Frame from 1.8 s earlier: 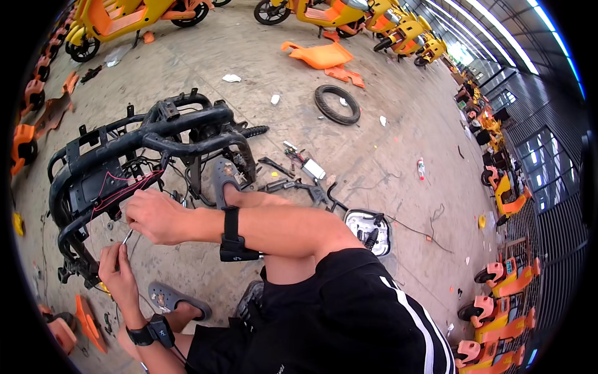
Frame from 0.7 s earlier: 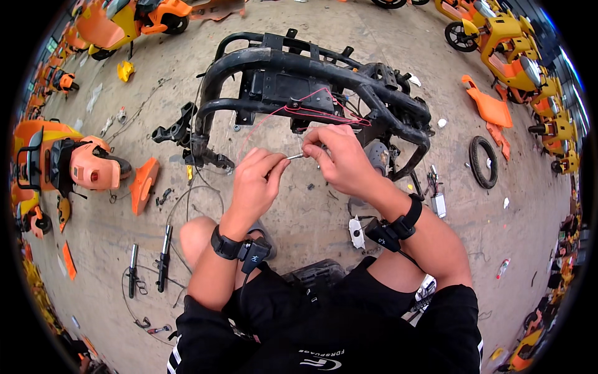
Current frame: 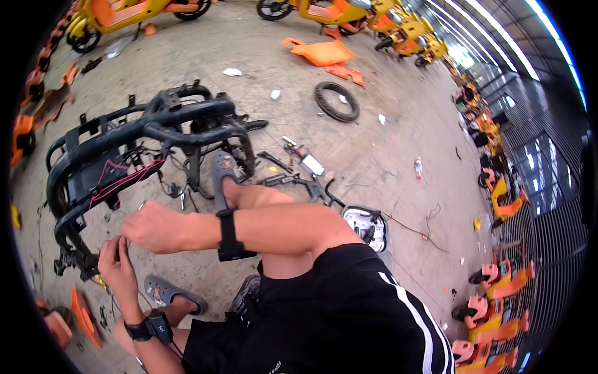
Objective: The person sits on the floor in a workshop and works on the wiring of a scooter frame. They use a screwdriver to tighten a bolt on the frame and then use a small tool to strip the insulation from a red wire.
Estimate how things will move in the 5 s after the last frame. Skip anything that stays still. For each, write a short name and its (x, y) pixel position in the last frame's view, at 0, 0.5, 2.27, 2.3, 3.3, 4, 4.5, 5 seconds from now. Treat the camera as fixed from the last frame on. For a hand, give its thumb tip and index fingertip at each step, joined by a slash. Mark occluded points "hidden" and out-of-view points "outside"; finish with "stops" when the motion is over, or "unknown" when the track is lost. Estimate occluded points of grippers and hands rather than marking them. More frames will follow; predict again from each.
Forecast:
thin silver metal screwdriver bit: (124, 237) hidden (139, 220) (139, 220) (133, 228) (140, 214) stops
right hand: (141, 237)/(139, 231) (122, 226)/(115, 217) (149, 228)/(148, 224) (150, 227)/(148, 224) (131, 220)/(129, 217) (142, 211)/(143, 218) (150, 215)/(141, 192) (144, 219)/(138, 209)

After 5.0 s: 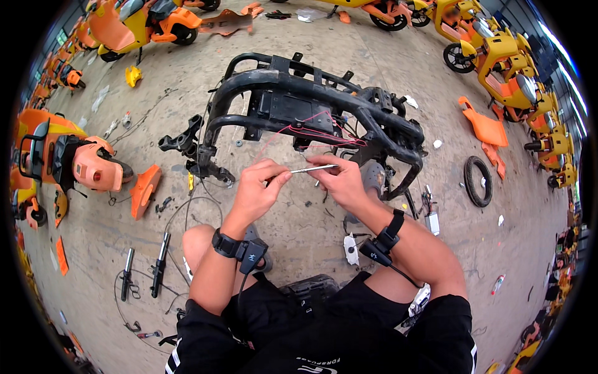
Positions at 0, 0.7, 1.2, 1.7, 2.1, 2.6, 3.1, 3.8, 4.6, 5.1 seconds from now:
thin silver metal screwdriver bit: (311, 168) (300, 173) (306, 172) (297, 174) (304, 173) (304, 173) (301, 173) (310, 173) (307, 170) (303, 169)
right hand: (310, 173)/(308, 161) (311, 184)/(310, 180) (323, 163)/(325, 157) (307, 176)/(309, 172) (316, 162)/(317, 157) (312, 173)/(310, 163) (306, 165)/(307, 171) (303, 168)/(300, 177) (309, 189)/(313, 185) (325, 163)/(321, 175)

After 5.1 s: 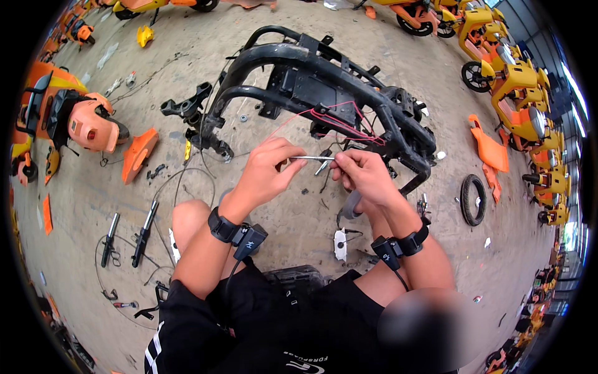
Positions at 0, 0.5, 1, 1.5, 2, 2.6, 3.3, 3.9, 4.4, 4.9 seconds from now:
thin silver metal screwdriver bit: (314, 158) (310, 154) (306, 148) (302, 145) stops
left hand: (301, 161)/(302, 156) (294, 156)/(295, 152) (290, 148)/(290, 144) (294, 139)/(280, 150) (292, 141)/(290, 143) (292, 142)/(287, 146) (294, 143)/(289, 144) (292, 144)/(285, 146) stops
right hand: (338, 155)/(331, 168) (328, 156)/(323, 162) (322, 146)/(317, 153) (321, 150)/(317, 153) (316, 155)/(314, 157) (316, 155)/(313, 156) (316, 157)/(313, 153) (316, 155)/(313, 151) (315, 155)/(312, 151) (319, 140)/(318, 146)

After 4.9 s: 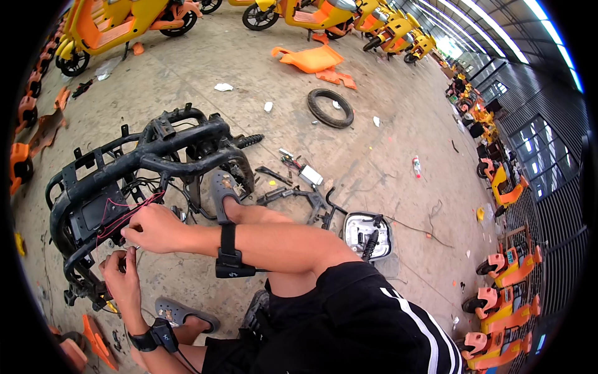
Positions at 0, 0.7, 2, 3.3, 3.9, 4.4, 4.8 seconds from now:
thin silver metal screwdriver bit: (133, 247) (127, 250) (121, 253) (145, 247) (135, 251) (140, 247) (138, 243)
left hand: (130, 250)/(127, 259) (132, 254)/(126, 257) (130, 255)/(125, 257) (140, 255)/(132, 263) (142, 250)/(134, 255) (144, 251)/(137, 252) (135, 250)/(134, 251)
right hand: (131, 237)/(138, 238) (130, 244)/(135, 247) (126, 251)/(133, 253) (135, 240)/(136, 245) (137, 248)/(140, 248) (137, 237)/(138, 241) (136, 239)/(139, 244)

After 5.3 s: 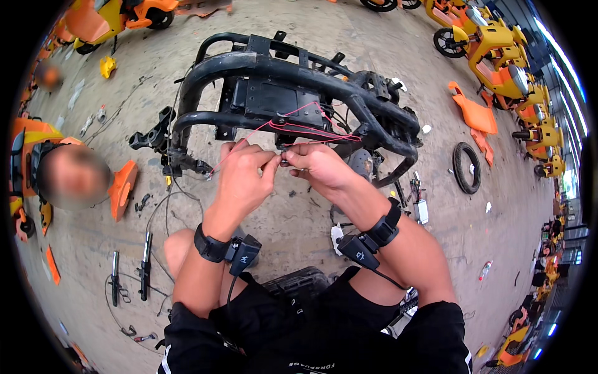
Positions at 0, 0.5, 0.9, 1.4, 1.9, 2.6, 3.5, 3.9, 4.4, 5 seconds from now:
thin silver metal screwdriver bit: (282, 157) (264, 147) (270, 148) (292, 155) (298, 148) (297, 156) (293, 152) (291, 153) (291, 154) (297, 160)
left hand: (277, 160)/(274, 161) (261, 150)/(258, 145) (261, 151)/(259, 144) (283, 158)/(281, 156) (285, 158)/(282, 164) (281, 159)/(277, 167) (279, 159)/(276, 164) stops
right hand: (285, 153)/(279, 157) (273, 150)/(270, 148) (280, 155)/(282, 154) (299, 155)/(304, 154) (306, 160)/(311, 162) (307, 156)/(316, 157) (297, 161)/(304, 153) (295, 153)/(302, 154) (296, 153)/(306, 156) (324, 135)/(328, 135)

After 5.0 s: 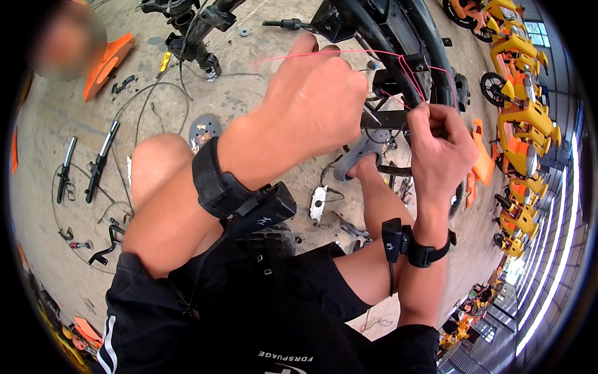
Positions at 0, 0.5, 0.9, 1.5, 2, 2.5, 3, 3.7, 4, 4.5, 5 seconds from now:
thin silver metal screwdriver bit: (372, 115) (366, 113) (361, 106) (361, 104) (366, 104) (368, 106) (370, 106) (354, 79) (356, 78) (361, 92) (345, 89)
left hand: (348, 96)/(335, 100) (353, 102)/(350, 101) (355, 108)/(355, 94) (343, 100)/(350, 93) (356, 104)/(349, 93) (358, 106)/(350, 97) (358, 106)/(353, 101) (347, 83)/(336, 73) (348, 84)/(339, 74) (352, 99)/(343, 87) (330, 89)/(314, 84)
right hand: (415, 108)/(418, 110) (376, 119)/(370, 122) (375, 118)/(364, 115) (380, 111)/(366, 113) (378, 111)/(365, 110) (381, 117)/(372, 113) (384, 117)/(375, 114) (368, 90)/(358, 87) (370, 88)/(358, 85) (379, 104)/(370, 96) (371, 101)/(363, 92)

